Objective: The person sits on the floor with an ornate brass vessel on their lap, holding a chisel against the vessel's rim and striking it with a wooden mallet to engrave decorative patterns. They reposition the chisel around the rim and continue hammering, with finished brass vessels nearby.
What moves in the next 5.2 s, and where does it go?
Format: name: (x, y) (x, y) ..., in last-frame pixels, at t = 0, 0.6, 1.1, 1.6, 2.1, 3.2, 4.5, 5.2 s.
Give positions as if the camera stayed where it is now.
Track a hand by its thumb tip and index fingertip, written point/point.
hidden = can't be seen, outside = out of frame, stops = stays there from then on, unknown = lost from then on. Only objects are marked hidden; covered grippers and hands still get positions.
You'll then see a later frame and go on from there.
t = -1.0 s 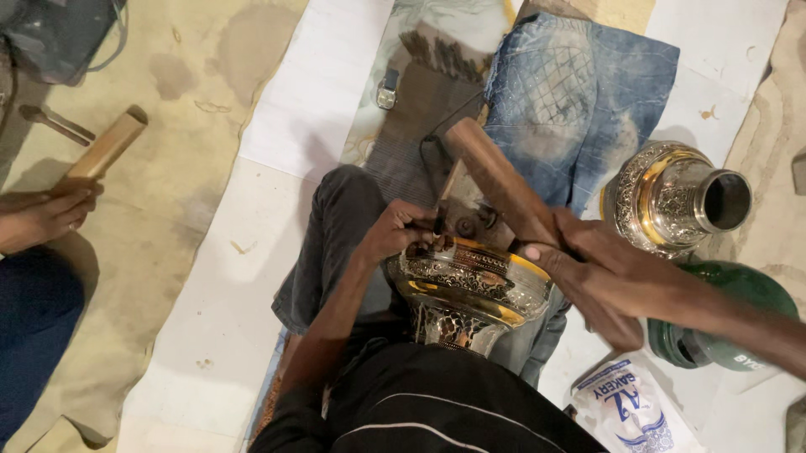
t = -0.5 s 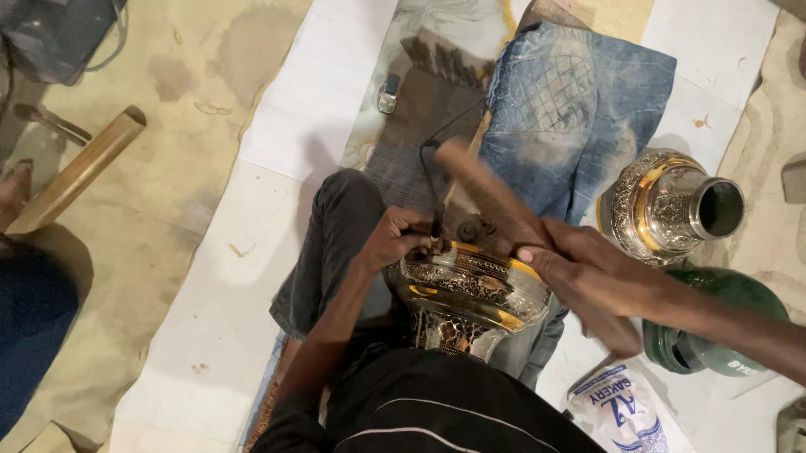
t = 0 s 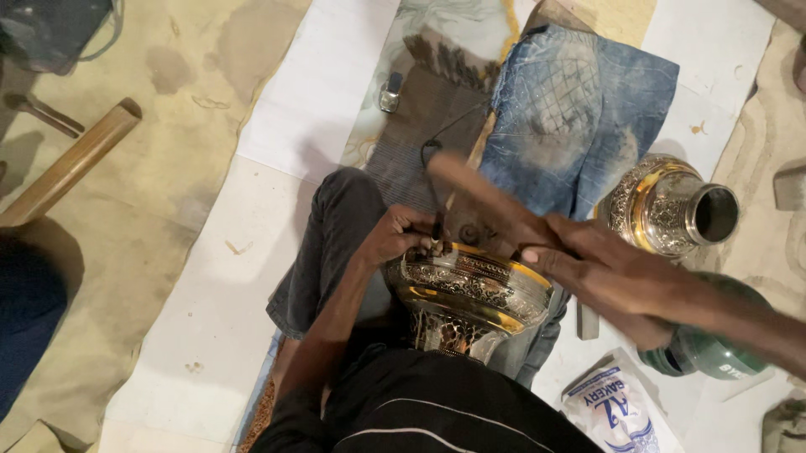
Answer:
wooden mallet stick: (544, 248) (547, 265) (536, 257) (533, 253) (524, 238) (553, 348) (584, 356) (602, 349)
small metal chisel: (437, 234) (432, 234) (428, 235) (424, 233) (423, 233) (588, 267) (570, 297) (574, 294)
left hand: (430, 243)/(450, 229) (431, 240)/(445, 228) (426, 244)/(438, 238) (424, 239)/(439, 229) (417, 242)/(438, 231) (569, 288)/(576, 275) (547, 298)/(566, 295) (551, 298)/(570, 290)
right hand: (532, 266)/(536, 266) (523, 260)/(532, 268) (514, 258)/(522, 261) (516, 257)/(520, 258) (512, 249)/(522, 251) (530, 367)/(542, 349) (566, 382)/(588, 343) (584, 374)/(604, 333)

